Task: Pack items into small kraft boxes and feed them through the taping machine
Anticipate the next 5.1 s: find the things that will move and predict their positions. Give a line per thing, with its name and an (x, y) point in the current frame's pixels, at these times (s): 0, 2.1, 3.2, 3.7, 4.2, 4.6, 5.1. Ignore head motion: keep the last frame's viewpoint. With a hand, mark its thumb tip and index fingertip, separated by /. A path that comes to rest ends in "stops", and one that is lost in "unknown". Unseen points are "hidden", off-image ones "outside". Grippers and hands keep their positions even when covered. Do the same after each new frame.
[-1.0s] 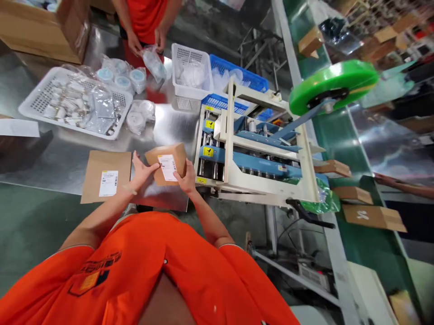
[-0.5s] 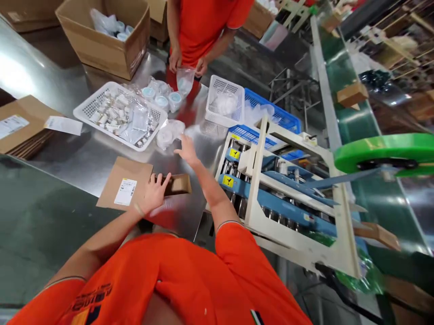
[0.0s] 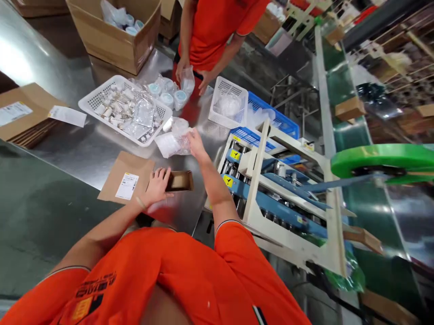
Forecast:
small kraft box with shipping label: (175, 181) (172, 186) hidden hidden (167, 185) (174, 183) (167, 184)
small white bottle: hidden (113, 128) hidden hidden hidden (184, 190) hidden
flat white printed packet: hidden hidden (141, 128) (145, 116) (153, 112) (190, 146) (169, 185)
left hand: (172, 192)/(170, 169) (177, 196)/(181, 190) unknown
right hand: (182, 129)/(187, 133) (116, 129)/(114, 123) (148, 120)/(150, 120) (142, 122)/(146, 122) (150, 120)/(152, 119) (188, 155)/(189, 153) (175, 190)/(172, 182)

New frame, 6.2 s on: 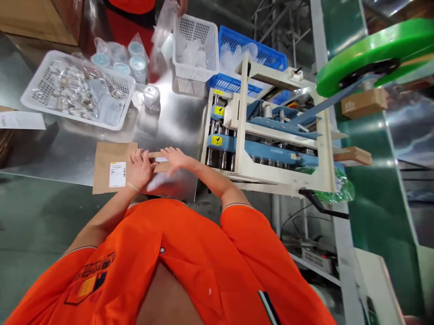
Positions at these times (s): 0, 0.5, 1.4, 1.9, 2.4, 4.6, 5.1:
small kraft box with shipping label: (159, 162) (161, 163) (218, 120) hidden hidden hidden hidden
small kraft box with shipping label: (113, 167) (113, 167) (113, 167) (135, 159) (155, 151) (167, 149) (136, 156)
left hand: (157, 160)/(149, 153) (164, 169)/(153, 151) (226, 127)/(217, 111) unknown
right hand: (162, 164)/(160, 143) (163, 175)/(164, 152) (180, 165)/(184, 160) (160, 172)/(159, 173) (176, 153)/(174, 154) (166, 153)/(175, 139) unknown

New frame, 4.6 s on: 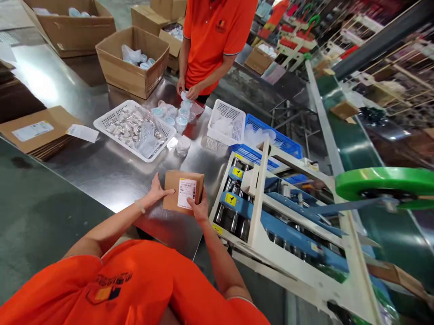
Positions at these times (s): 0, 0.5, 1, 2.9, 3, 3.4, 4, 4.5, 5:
small kraft box with shipping label: (183, 191) (152, 186) (158, 187) (171, 189) (176, 190) (176, 191) (171, 191) (175, 190) (165, 189)
small white bottle: hidden hidden hidden (139, 141) (168, 162) (181, 195) (181, 195) (181, 195) hidden
flat white printed packet: (148, 144) (148, 144) (148, 144) (148, 144) (148, 144) (148, 144) (150, 143) (176, 137) (165, 189)
left hand: (178, 188)/(164, 171) (152, 192)/(152, 172) (147, 191)/(157, 172) (172, 202)/(173, 196) (173, 202)/(172, 198) (173, 201)/(172, 198) (172, 202)/(171, 197) (172, 201)/(171, 196) (155, 178)/(150, 177)

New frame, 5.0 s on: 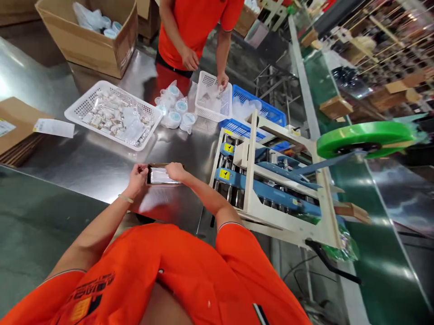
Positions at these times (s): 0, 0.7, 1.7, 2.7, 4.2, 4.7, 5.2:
flat kraft box with shipping label: (14, 125) (14, 125) (14, 125) (14, 125) (106, 171) (141, 184) (134, 185)
white paper order slip: (54, 128) (54, 128) (54, 128) (54, 128) (141, 177) (173, 189) (138, 158)
left hand: (149, 167)/(144, 166) (164, 179)/(159, 177) (170, 179)/(159, 161) (208, 165)/(209, 153) (106, 169)/(103, 162) (140, 178)/(134, 171) (122, 159)/(121, 161)
right hand: (169, 171)/(168, 173) (173, 169)/(173, 168) (169, 175)/(169, 159) (200, 185)/(201, 181) (110, 190)/(119, 188) (170, 188)/(173, 186) (134, 163)/(136, 165)

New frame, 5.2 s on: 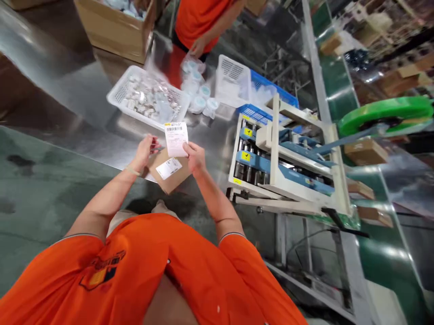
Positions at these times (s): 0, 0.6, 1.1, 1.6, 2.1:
white paper order slip: (176, 139) outside hidden hidden outside
left hand: (165, 139)/(159, 142) outside outside outside outside
right hand: (178, 142)/(177, 145) outside outside outside outside

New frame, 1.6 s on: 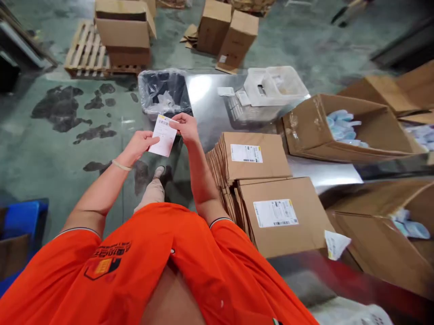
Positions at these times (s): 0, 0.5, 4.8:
white paper order slip: (163, 135) (205, 84) hidden
left hand: (162, 139)/(158, 141) (200, 84)/(199, 84) outside
right hand: (165, 120)/(171, 121) (226, 116)/(227, 117) outside

